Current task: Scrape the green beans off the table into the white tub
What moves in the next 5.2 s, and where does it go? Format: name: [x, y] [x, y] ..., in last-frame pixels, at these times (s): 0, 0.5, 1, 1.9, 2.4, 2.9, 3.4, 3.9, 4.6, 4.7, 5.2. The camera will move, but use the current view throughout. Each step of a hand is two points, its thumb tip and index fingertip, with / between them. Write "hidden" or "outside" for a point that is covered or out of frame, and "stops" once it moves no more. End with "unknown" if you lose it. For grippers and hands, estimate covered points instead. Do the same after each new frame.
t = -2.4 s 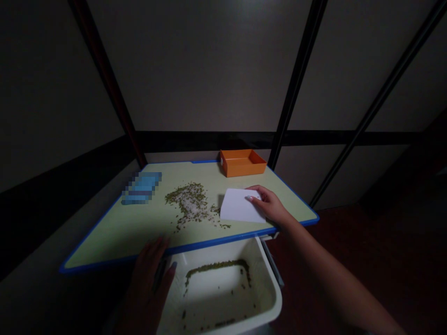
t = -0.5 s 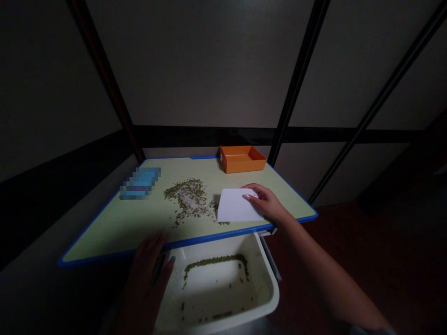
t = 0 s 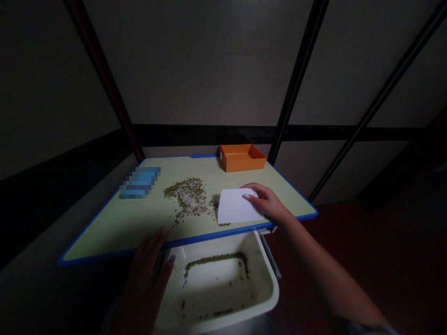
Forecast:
white plastic scraper: [238, 206] [239, 208] [238, 209] [236, 207] [234, 209] [229, 212] [230, 212] [229, 211] [234, 210] stops
right hand: [244, 196]/[242, 191] [245, 197]/[243, 193] [244, 199]/[242, 193] [243, 199]/[240, 194] [240, 200]/[236, 195] [236, 201]/[231, 196] [236, 200]/[230, 194] [235, 205]/[231, 193] [239, 204]/[237, 194] stops

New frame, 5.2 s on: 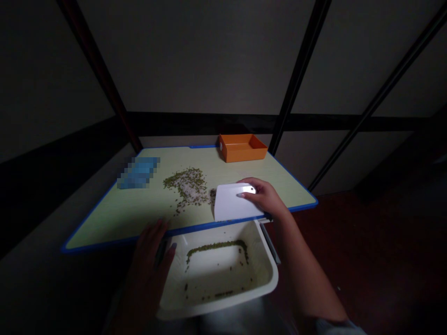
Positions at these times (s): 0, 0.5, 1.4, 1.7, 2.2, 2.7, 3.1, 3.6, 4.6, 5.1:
white plastic scraper: [235, 202] [233, 202] [250, 175] [248, 180] [250, 187] [247, 190] [246, 190] [246, 191] stops
right hand: [240, 194]/[238, 185] [238, 194]/[236, 184] [263, 172]/[266, 168] [257, 176]/[258, 171] [258, 181]/[259, 177] [257, 184]/[258, 179] [256, 184]/[258, 179] [256, 185]/[257, 179] stops

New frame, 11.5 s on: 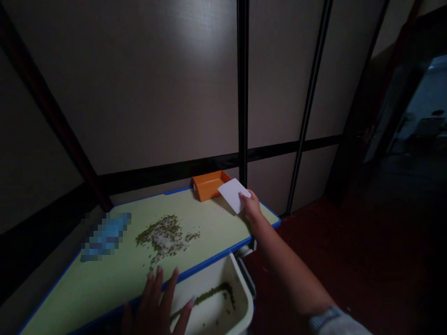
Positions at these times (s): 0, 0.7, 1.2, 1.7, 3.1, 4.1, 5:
white plastic scraper: [234, 195] [226, 201] [197, 214] [203, 216] [207, 222] [208, 212] [210, 208]
right hand: [240, 193]/[242, 191] [231, 197]/[234, 190] [200, 209]/[202, 202] [205, 211]/[207, 204] [207, 216]/[207, 208] [208, 207]/[212, 201] [212, 200]/[212, 196]

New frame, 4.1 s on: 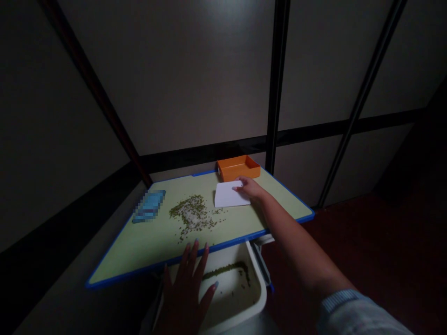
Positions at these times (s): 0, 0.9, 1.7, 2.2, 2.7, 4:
white plastic scraper: [230, 195] [233, 190] [231, 194] [230, 193] [229, 199] [245, 201]
left hand: [204, 279]/[206, 251] [222, 293]/[206, 250] [215, 280]/[208, 250] [213, 282]/[208, 249] [215, 283]/[210, 249] [200, 285]/[195, 250]
right hand: [231, 190]/[235, 184] [235, 183]/[235, 178] [233, 188]/[235, 182] [235, 187]/[238, 182] [232, 193]/[233, 187] [251, 191]/[247, 187]

